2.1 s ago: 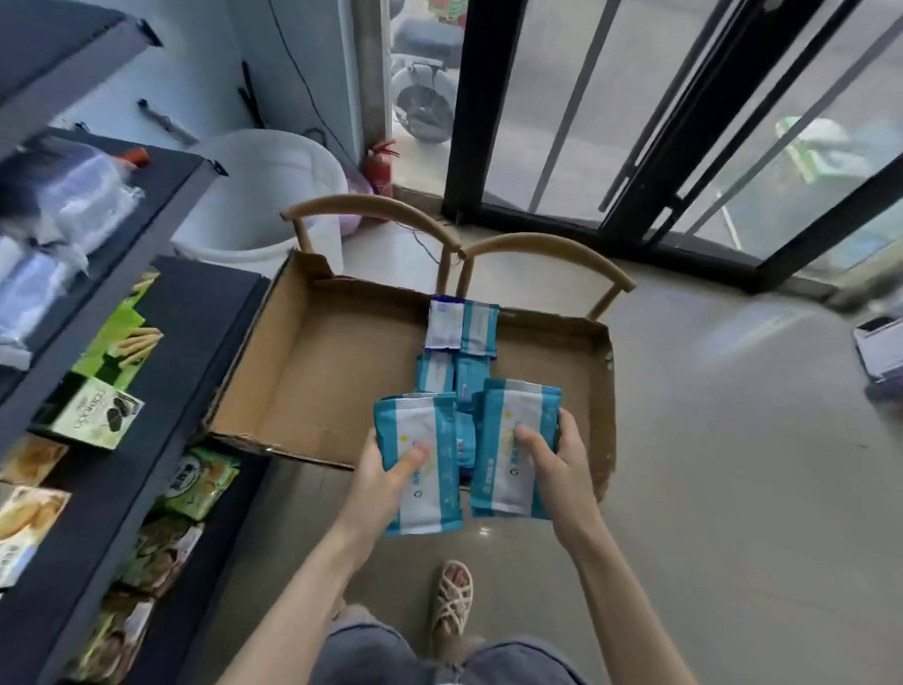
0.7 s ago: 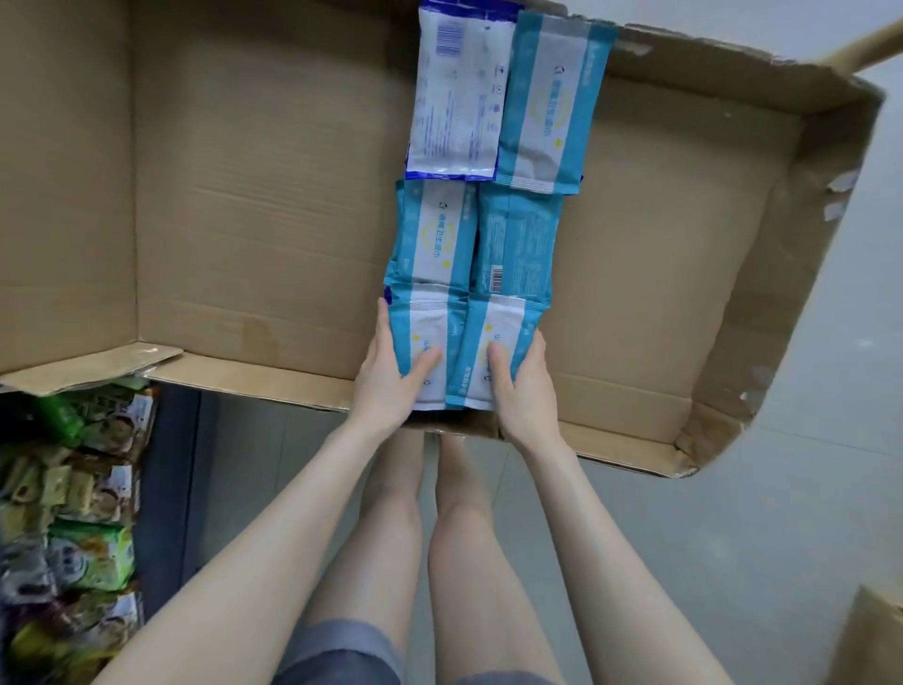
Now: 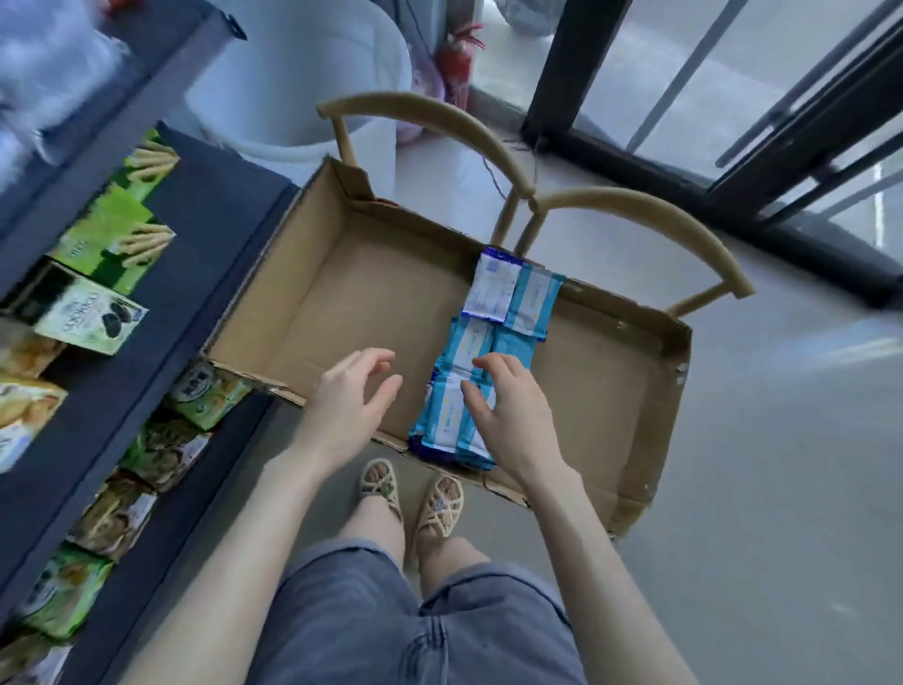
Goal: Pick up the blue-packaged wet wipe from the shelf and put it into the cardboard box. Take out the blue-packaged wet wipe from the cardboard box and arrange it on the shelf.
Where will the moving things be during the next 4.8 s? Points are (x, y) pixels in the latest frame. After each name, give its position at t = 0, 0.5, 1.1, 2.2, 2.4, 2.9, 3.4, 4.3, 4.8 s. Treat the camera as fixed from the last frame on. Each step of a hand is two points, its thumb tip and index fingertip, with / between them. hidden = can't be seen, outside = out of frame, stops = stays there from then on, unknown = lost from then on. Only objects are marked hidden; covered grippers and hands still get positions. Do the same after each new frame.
blue alcohol wipe pack: hidden outside outside outside outside outside outside outside (464, 422)
white and blue wipe packs: hidden outside outside outside outside outside outside (35, 138) (578, 442)
teal wet wipe pack: hidden outside outside outside outside outside outside (140, 158) (496, 336)
left hand: (395, 372)/(396, 352) (29, 553)/(40, 509) outside outside outside outside outside outside (479, 396)/(471, 372)
right hand: (466, 376)/(473, 355) (148, 474)/(157, 440) outside outside outside outside outside outside/(76, 74) (572, 429)/(593, 404)

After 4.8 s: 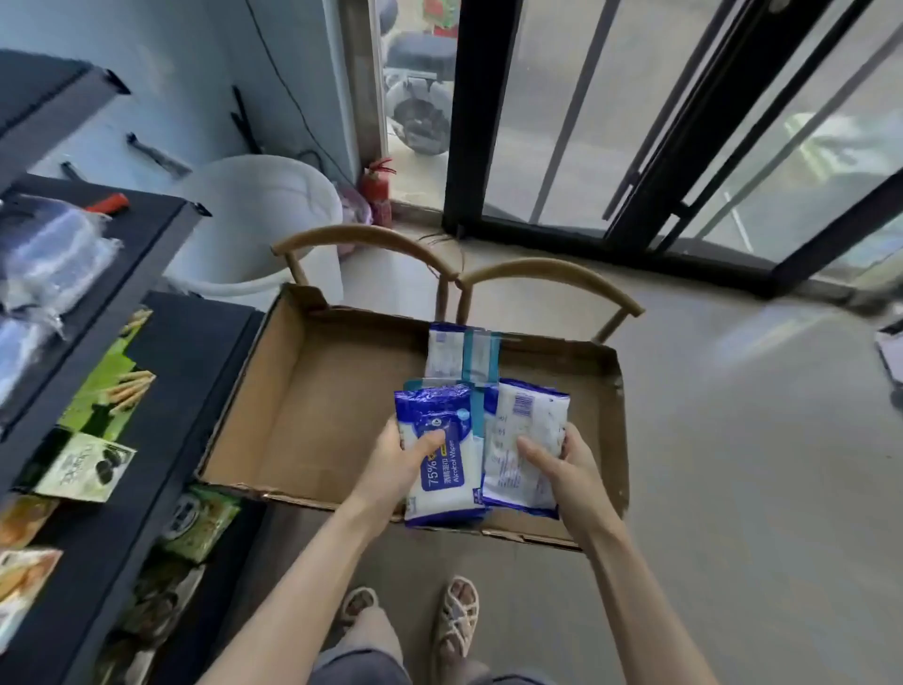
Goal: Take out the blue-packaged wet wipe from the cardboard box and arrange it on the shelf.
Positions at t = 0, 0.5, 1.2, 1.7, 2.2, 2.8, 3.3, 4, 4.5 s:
blue alcohol wipe pack: (439, 455) (444, 425) (439, 410) stops
white and blue wipe packs: (523, 446) (493, 417) (474, 408) stops
left hand: (445, 431)/(435, 417) (446, 413)/(434, 411) (448, 401)/(419, 392) (441, 407)/(431, 404) (434, 369)/(422, 366) (445, 350)/(429, 349) (439, 349)/(430, 347) (435, 343)/(427, 342) (450, 344)/(442, 342)
right hand: (515, 437)/(527, 417) (490, 413)/(497, 404) (469, 399)/(495, 394) (473, 407)/(490, 402) (478, 369)/(485, 363) (472, 348)/(494, 341) (472, 348)/(493, 340) (477, 341)/(485, 341) (482, 341)/(499, 340)

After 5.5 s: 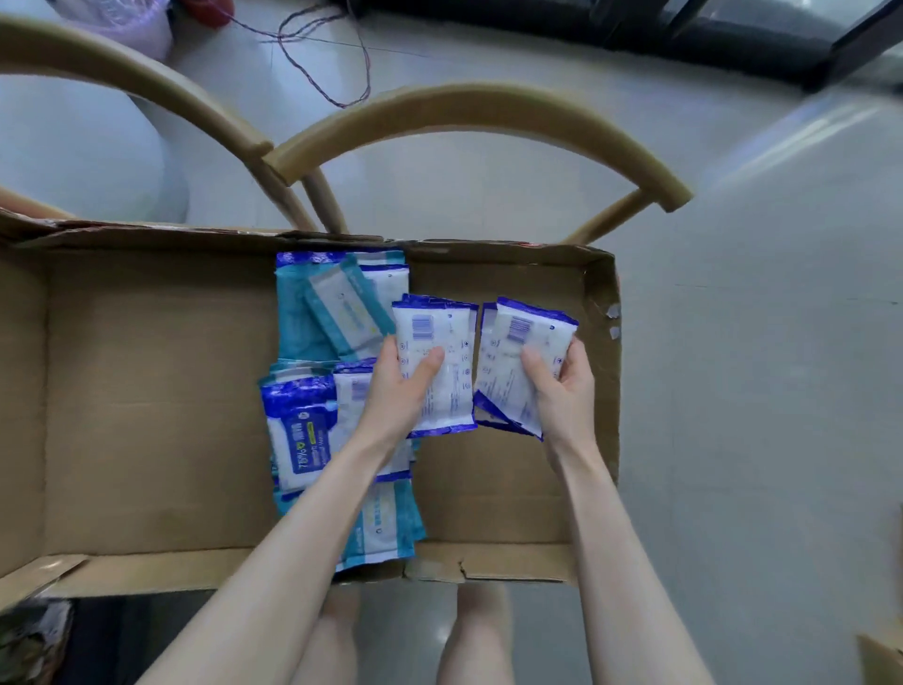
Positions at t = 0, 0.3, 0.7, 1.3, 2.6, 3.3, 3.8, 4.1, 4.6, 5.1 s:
teal wet wipe packs: (314, 530) (314, 530) (314, 530) (314, 530) (316, 525) (306, 549) (255, 610) (157, 555) (37, 410) (89, 298)
teal wet wipe packs: (381, 520) (381, 520) hidden hidden (386, 511) (381, 529) (347, 571) (269, 513) (135, 398) (147, 297)
white and blue wipe packs: (435, 366) (513, 388) (505, 314) (500, 313) stops
white and blue wipe packs: (521, 366) (582, 376) (562, 313) (550, 309) stops
left hand: (437, 343)/(426, 327) (516, 373)/(500, 366) (511, 305)/(490, 295) (494, 315)/(477, 294) (325, 526)/(286, 516) (314, 541)/(298, 522) (265, 596)/(265, 582) (158, 546)/(140, 518) (22, 388)/(12, 378) (68, 273)/(61, 278)
right hand: (521, 343)/(536, 332) (582, 354)/(594, 348) (569, 295)/(578, 287) (552, 306)/(559, 283) (364, 522)/(408, 491) (364, 528)/(385, 518) (332, 576)/(338, 550) (244, 513)/(249, 488) (100, 389)/(134, 374) (117, 285)/(141, 278)

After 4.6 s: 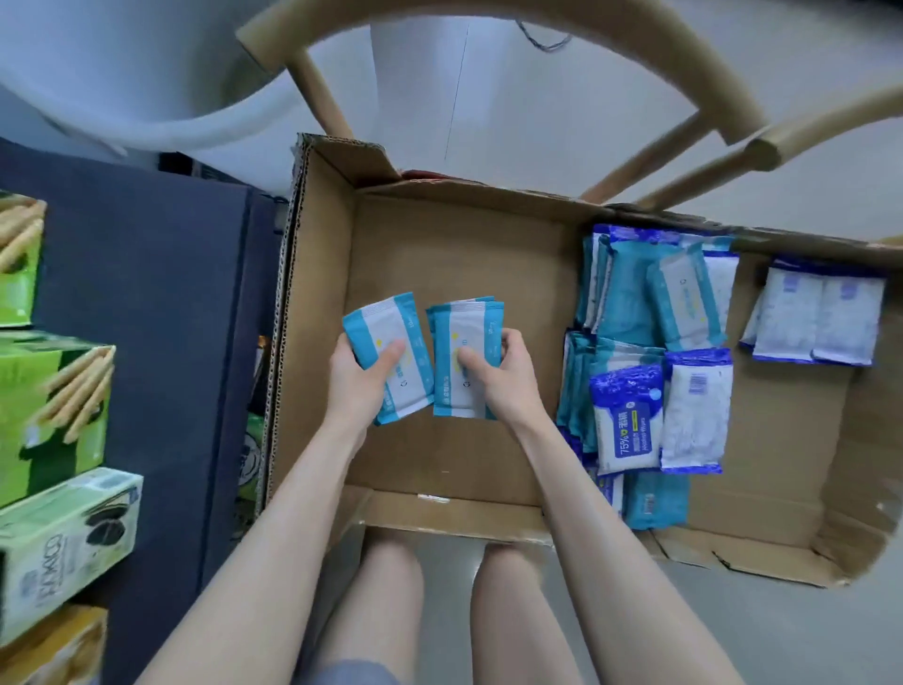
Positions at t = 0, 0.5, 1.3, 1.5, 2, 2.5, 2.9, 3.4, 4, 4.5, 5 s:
teal wet wipe packs: (389, 357) (388, 248) stops
teal wet wipe packs: (466, 357) (443, 254) stops
blue alcohol wipe pack: (626, 418) (626, 418) (626, 418) (626, 418) (626, 418) (625, 415) (616, 418) (615, 417) (621, 449) (618, 401) (589, 496)
white and blue wipe packs: (696, 411) (696, 411) (696, 411) (696, 411) (696, 411) (694, 409) (684, 410) (711, 437) (698, 445) (700, 416) (687, 503)
left hand: (401, 339)/(382, 326) (393, 224)/(375, 226) (388, 257)/(375, 231) (408, 258)/(400, 230) (581, 411)/(571, 378) (652, 413)/(594, 387) (636, 410)/(601, 403) (632, 405)/(605, 405) (640, 435)/(621, 416) (630, 388)/(617, 385) (604, 496)/(580, 482)
right hand: (460, 348)/(480, 336) (435, 241)/(451, 235) (454, 258)/(470, 229) (482, 258)/(492, 236) (666, 420)/(665, 404) (705, 416)/(726, 386) (682, 407)/(707, 388) (711, 430)/(713, 412) (695, 440)/(699, 417) (698, 415)/(702, 392) (683, 501)/(687, 480)

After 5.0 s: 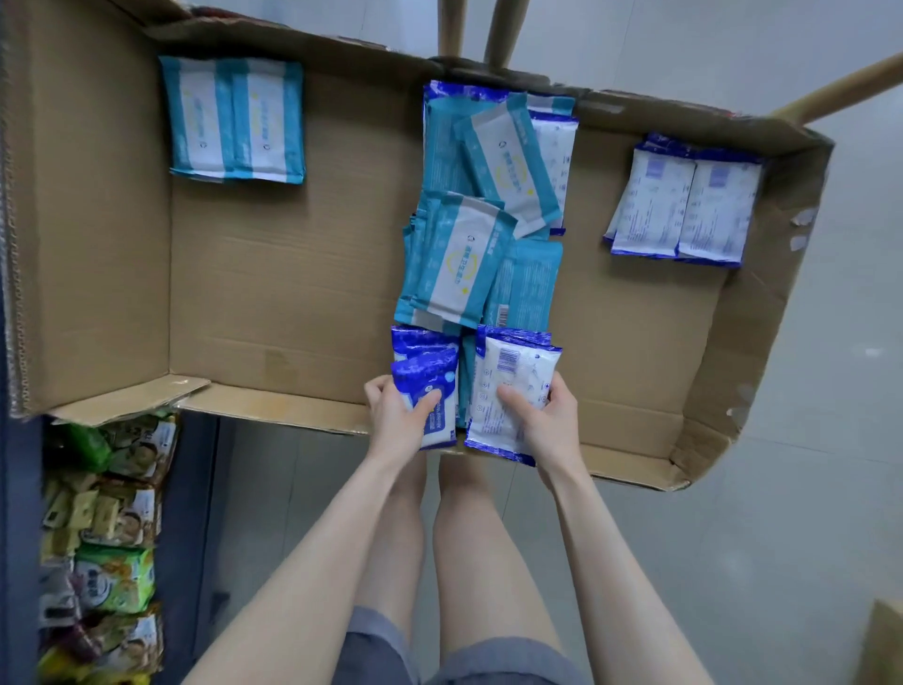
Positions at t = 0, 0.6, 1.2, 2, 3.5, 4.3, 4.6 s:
blue alcohol wipe pack: (426, 394) (424, 395) (554, 389) (630, 301) (628, 310) stops
white and blue wipe packs: (511, 395) (506, 402) (626, 402) (684, 316) (685, 327) stops
teal wet wipe pack: (460, 260) (460, 260) (460, 260) (460, 260) (463, 261) (418, 267) (422, 232)
teal wipe packs with barcode: (523, 285) (523, 285) (523, 285) (523, 285) (520, 292) (525, 288) (531, 244)
left hand: (434, 391)/(418, 379) (433, 383)/(412, 368) (578, 361)/(562, 347) (639, 293)/(622, 291) (454, 273)/(418, 245) (423, 259)/(404, 247) (426, 225)/(410, 212)
right hand: (501, 392)/(512, 371) (491, 400)/(504, 379) (633, 392)/(645, 379) (700, 307)/(719, 279) (523, 291)/(556, 267) (514, 276)/(528, 268) (520, 232)/(531, 218)

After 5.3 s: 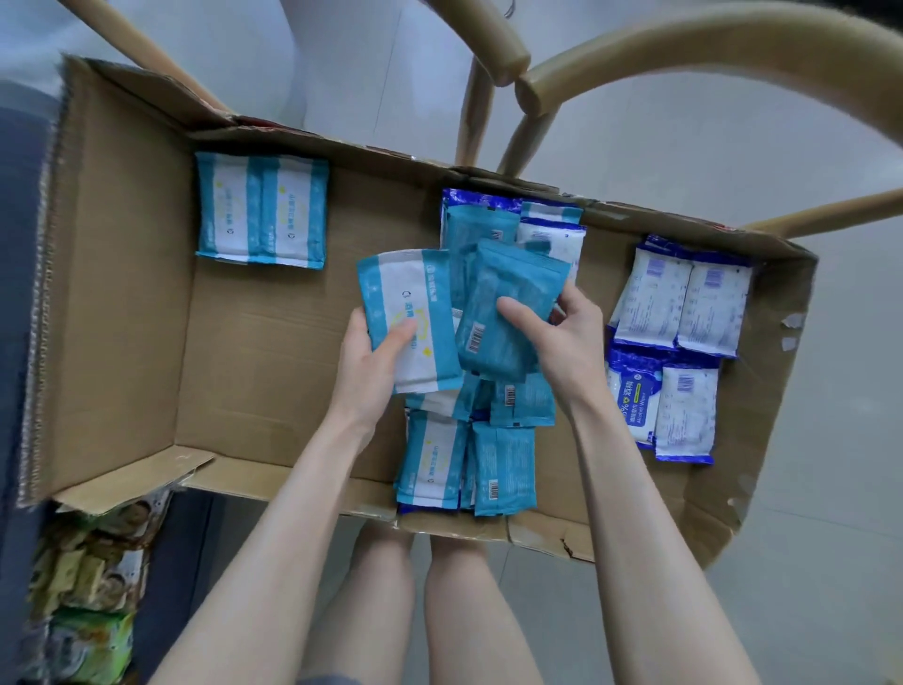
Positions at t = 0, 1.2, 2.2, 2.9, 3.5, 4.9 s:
teal wet wipe pack: (411, 321) (221, 307) stops
teal wipe packs with barcode: (508, 312) (288, 307) (282, 316) stops
teal wet wipe packs: (432, 460) (432, 460) (432, 460) (434, 453) (425, 469) (421, 425)
teal wipe packs with barcode: (504, 469) (504, 469) (504, 469) (505, 463) (500, 476) (510, 430)
left hand: (410, 317)/(401, 300) (216, 309)/(190, 283) (353, 416)/(355, 399) (446, 457)/(403, 433) (428, 473)/(409, 465) (429, 415)/(407, 392)
right hand: (502, 300)/(514, 281) (276, 309)/(318, 283) (434, 418)/(439, 407) (491, 472)/(534, 449) (495, 474)/(522, 471) (510, 423)/(525, 407)

